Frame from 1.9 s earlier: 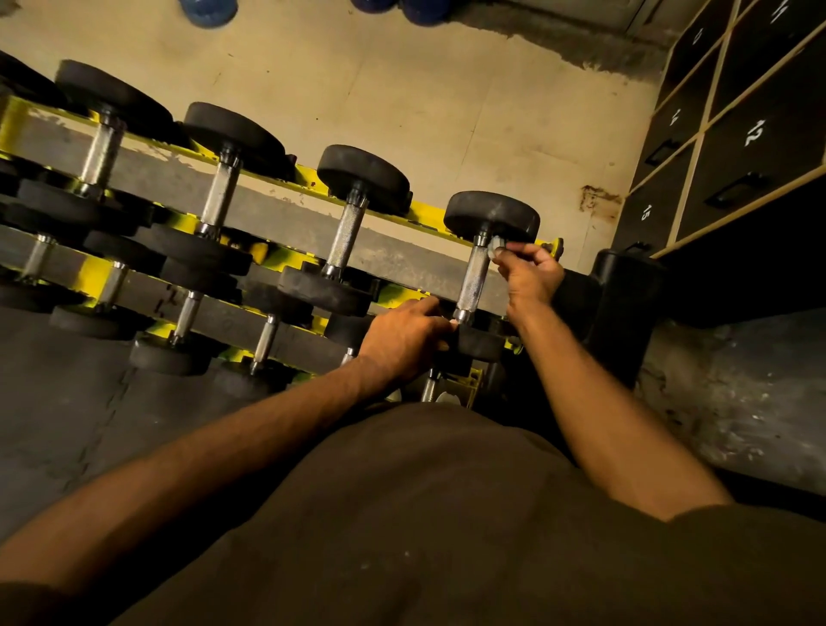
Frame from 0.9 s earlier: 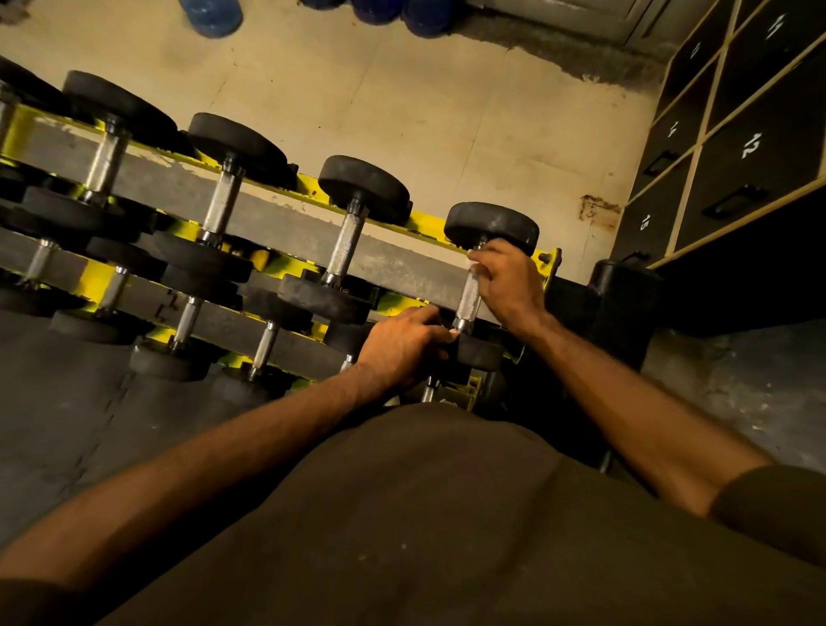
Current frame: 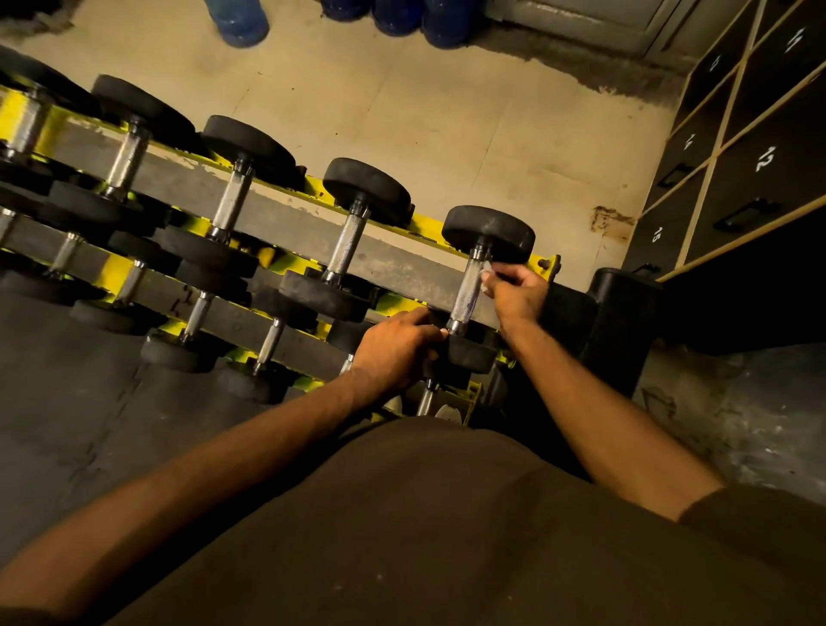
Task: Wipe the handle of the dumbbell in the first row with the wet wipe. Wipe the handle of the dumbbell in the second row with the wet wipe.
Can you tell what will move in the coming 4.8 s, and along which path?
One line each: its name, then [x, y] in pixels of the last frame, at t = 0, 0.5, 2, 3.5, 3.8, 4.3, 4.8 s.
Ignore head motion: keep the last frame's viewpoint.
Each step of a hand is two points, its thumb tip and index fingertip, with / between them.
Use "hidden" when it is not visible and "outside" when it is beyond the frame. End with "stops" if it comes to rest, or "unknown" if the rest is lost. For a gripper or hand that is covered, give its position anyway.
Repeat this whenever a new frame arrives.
crumpled white wet wipe: [487, 276] hidden outside outside outside outside outside
left hand: [433, 350]/[444, 332] [444, 341]/[449, 332] outside outside outside outside outside
right hand: [483, 278]/[491, 269] [459, 273]/[455, 266] outside outside outside outside outside

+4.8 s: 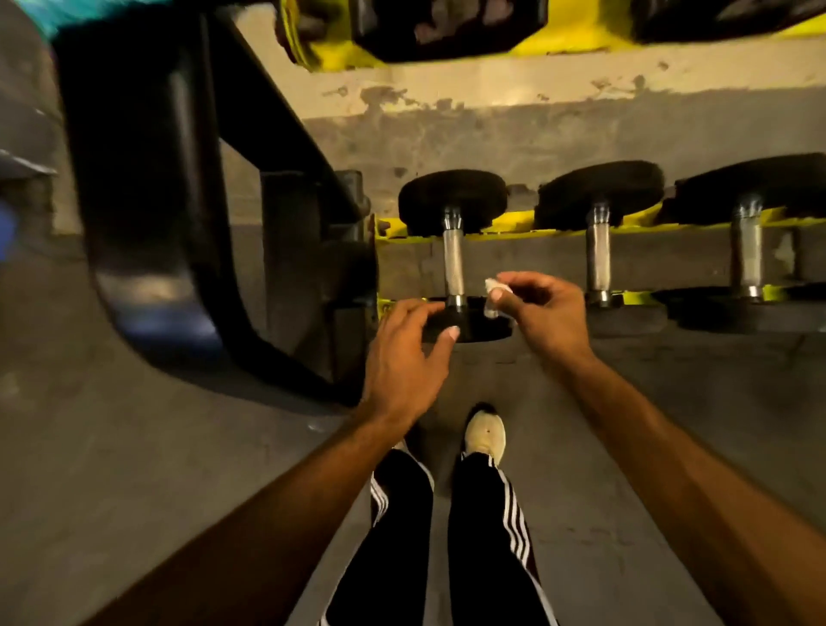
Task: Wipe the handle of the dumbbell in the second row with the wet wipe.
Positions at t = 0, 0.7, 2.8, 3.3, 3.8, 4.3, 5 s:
crumpled white wet wipe: [496, 297] [444, 295] hidden [448, 291] [460, 294] [471, 298] [458, 288]
right hand: [493, 291]/[498, 275] [454, 293]/[445, 291] [447, 300]/[431, 286] [452, 294]/[455, 287] [468, 293]/[456, 291] [472, 304]/[465, 298] [465, 287]/[457, 280]

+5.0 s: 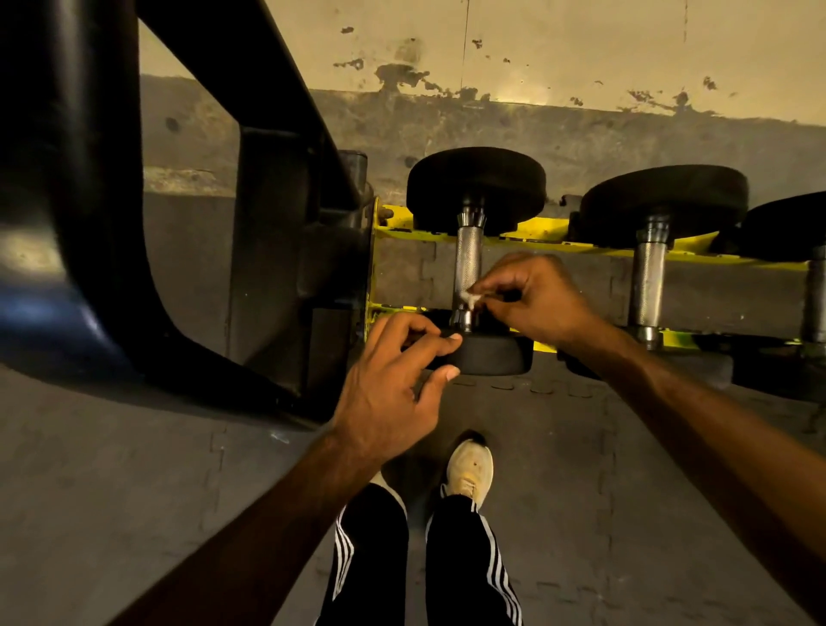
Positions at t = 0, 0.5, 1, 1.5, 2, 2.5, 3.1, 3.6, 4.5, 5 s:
crumpled white wet wipe: [470, 298] [463, 275] [450, 284] [438, 292] [464, 303] [486, 270] [483, 274] [485, 305] [487, 317] hidden
right hand: [479, 298]/[468, 286] [462, 277]/[460, 274] [472, 305]/[451, 308] [439, 283]/[434, 278] [476, 310]/[471, 303] [488, 275]/[489, 263] [485, 276]/[480, 263] [494, 309]/[477, 297] [490, 325]/[485, 305] [446, 297]/[431, 292]

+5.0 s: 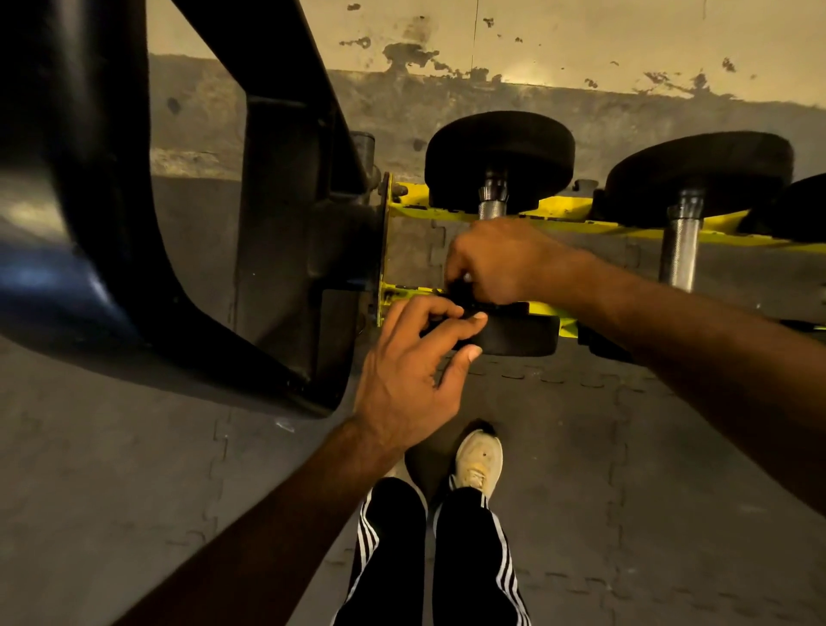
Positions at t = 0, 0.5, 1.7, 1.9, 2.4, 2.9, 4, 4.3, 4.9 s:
crumpled white wet wipe: hidden hidden [479, 275] [483, 267] [493, 247] [504, 226] [505, 232] hidden hidden
right hand: [464, 278]/[448, 274] [467, 283]/[450, 282] [493, 273]/[486, 269] [473, 261]/[463, 260] [458, 279]/[449, 270] [501, 226]/[505, 207] [504, 242]/[507, 224] [493, 232]/[481, 214] [476, 218]/[463, 197]

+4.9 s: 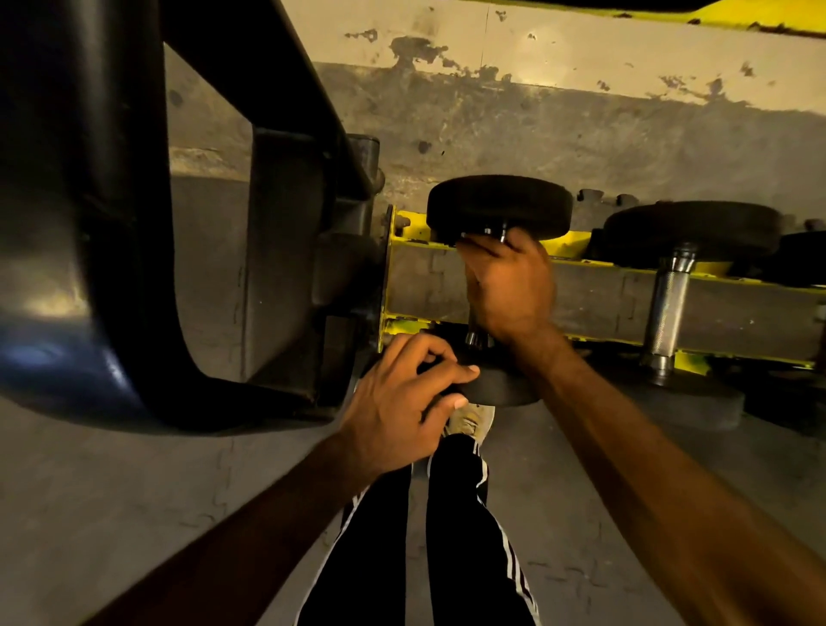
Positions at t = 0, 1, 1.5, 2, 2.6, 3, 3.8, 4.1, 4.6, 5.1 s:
crumpled white wet wipe: hidden hidden [478, 238] [490, 253] [502, 270] [507, 280] [484, 272] [477, 315] [454, 291] [461, 279]
right hand: [477, 265]/[466, 239] [498, 257]/[493, 246] [499, 256]/[484, 234] [475, 325]/[465, 328] [505, 267]/[506, 253] [503, 294]/[494, 263] [490, 284]/[480, 267] [487, 338]/[475, 320] [470, 289]/[463, 279] [482, 287]/[473, 274]

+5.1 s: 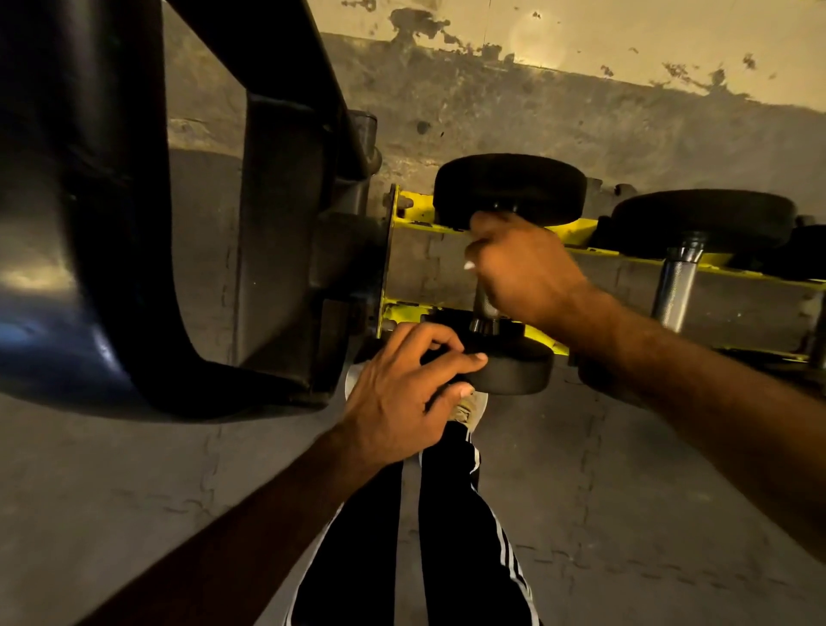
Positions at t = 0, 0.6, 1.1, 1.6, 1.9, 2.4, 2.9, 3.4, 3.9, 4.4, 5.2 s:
crumpled white wet wipe: [470, 265] [471, 278] [515, 255] [483, 240] [495, 261] [511, 291] [506, 325] [512, 231] [490, 242] [470, 253] [636, 343]
left hand: [466, 384]/[478, 354] [467, 386]/[477, 355] [466, 385]/[476, 353] [463, 382]/[474, 351] [465, 383]/[477, 352] [463, 381]/[474, 350] [466, 385]/[478, 354] [462, 385]/[473, 355] [463, 383]/[473, 352] [468, 382]/[475, 353] [579, 376]/[585, 344]
right hand: [491, 274]/[483, 260] [497, 293]/[476, 277] [512, 264]/[515, 251] [496, 245]/[487, 234] [471, 296]/[458, 291] [506, 299]/[510, 288] [510, 335]/[489, 317] [509, 229]/[521, 219] [514, 243]/[517, 230] [482, 267]/[473, 258] [623, 364]/[638, 328]

